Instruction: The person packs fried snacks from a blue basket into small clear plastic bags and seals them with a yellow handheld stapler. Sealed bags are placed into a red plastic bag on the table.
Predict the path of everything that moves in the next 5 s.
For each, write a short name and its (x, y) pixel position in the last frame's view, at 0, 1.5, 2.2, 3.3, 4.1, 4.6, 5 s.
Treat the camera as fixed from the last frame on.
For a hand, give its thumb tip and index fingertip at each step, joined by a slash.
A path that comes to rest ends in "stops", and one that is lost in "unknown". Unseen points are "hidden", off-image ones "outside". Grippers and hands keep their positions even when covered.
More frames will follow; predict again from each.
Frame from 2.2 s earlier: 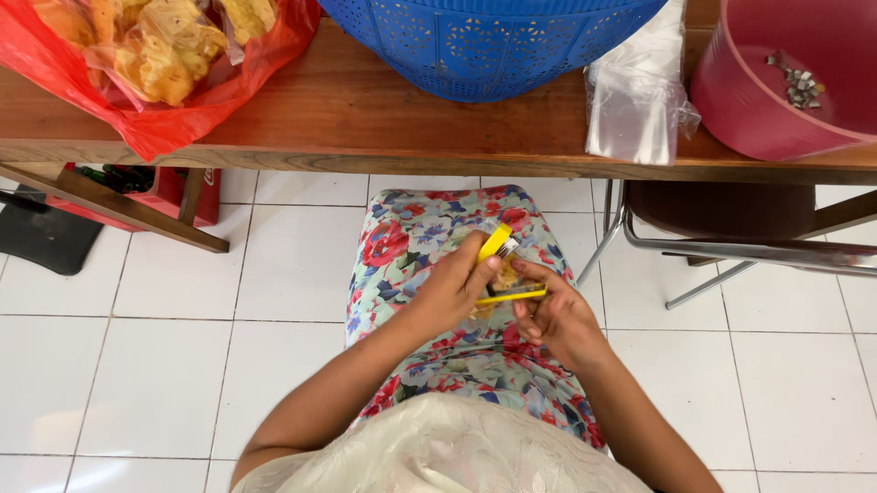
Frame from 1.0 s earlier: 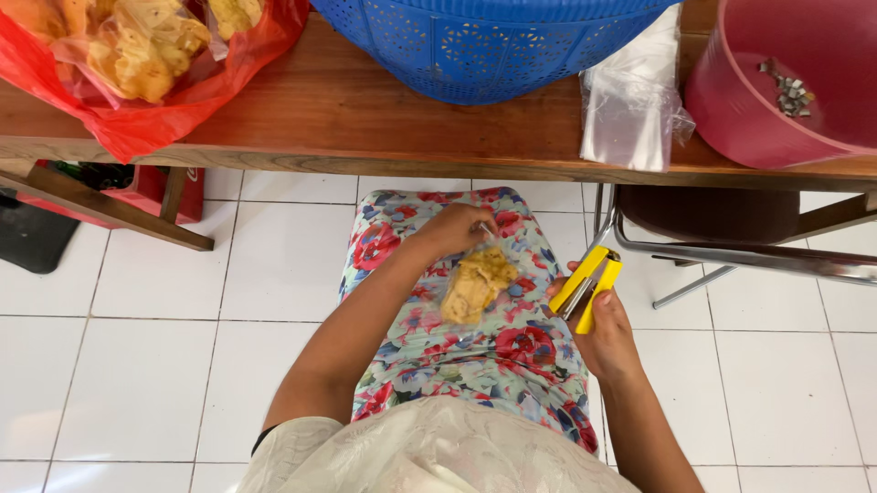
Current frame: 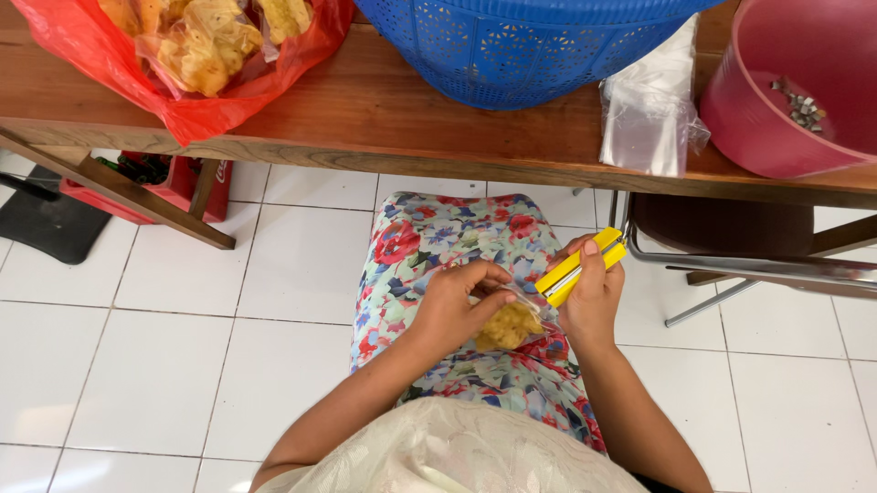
yellow handheld stapler: (581, 266) (560, 273) (549, 274) (590, 259) (556, 260) (548, 263) (549, 259)
left hand: (513, 296)/(507, 280) (520, 309)/(517, 299) (524, 317)/(515, 301) (508, 294)/(504, 288) (516, 290)/(508, 279) (526, 300)/(519, 281) (528, 302)/(520, 281)
right hand: (591, 241)/(573, 249) (549, 259)/(551, 261) (540, 254)/(539, 264) (606, 231)/(583, 241) (544, 241)/(550, 250) (532, 243)/(538, 256) (535, 239)/(538, 254)

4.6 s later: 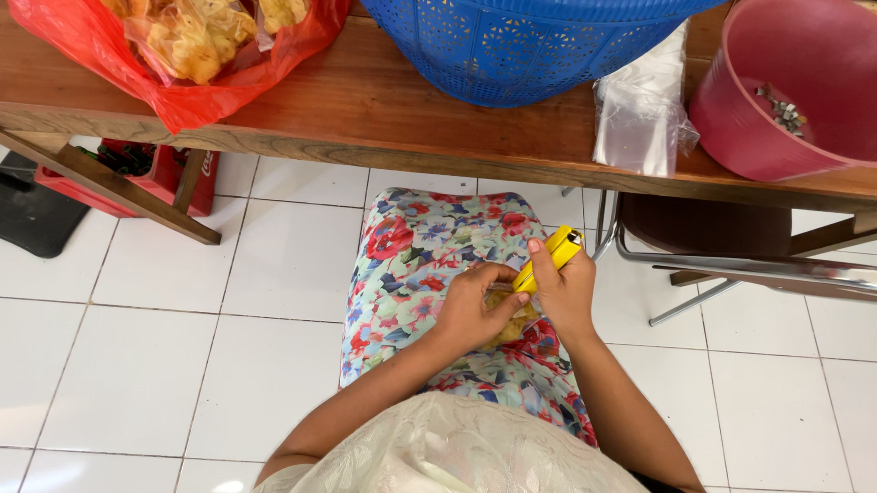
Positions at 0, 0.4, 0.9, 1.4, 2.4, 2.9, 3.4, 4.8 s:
yellow handheld stapler: (547, 260) (547, 257) (588, 253) (573, 251) hidden hidden hidden (530, 113)
small clear bag of fried snacks: (510, 318) (511, 319) (511, 314) (294, 179) outside outside outside hidden
red plastic bag: (181, 52) (181, 52) (181, 52) (181, 52) (181, 52) (181, 52) outside outside
left hand: (525, 296)/(518, 278) (527, 299)/(519, 278) (517, 302)/(514, 291) (362, 194)/(350, 191) outside outside outside (430, 177)/(433, 169)
right hand: (532, 241)/(537, 253) (535, 237)/(537, 252) (605, 229)/(582, 238) (586, 224)/(567, 231) unknown

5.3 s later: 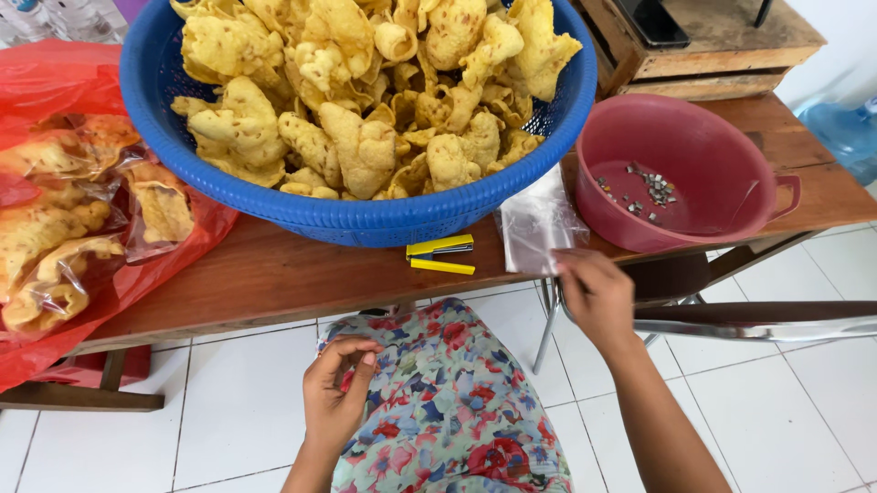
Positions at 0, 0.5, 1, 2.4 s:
empty small clear plastic bag: (540, 236) (511, 407) (494, 401) (517, 412)
left hand: (373, 354)/(376, 345) (514, 381)/(510, 327) (486, 386)/(481, 343) (493, 401)/(487, 341)
right hand: (560, 263)/(557, 254) (533, 369)/(530, 347) (519, 376)/(526, 368) (542, 382)/(534, 366)

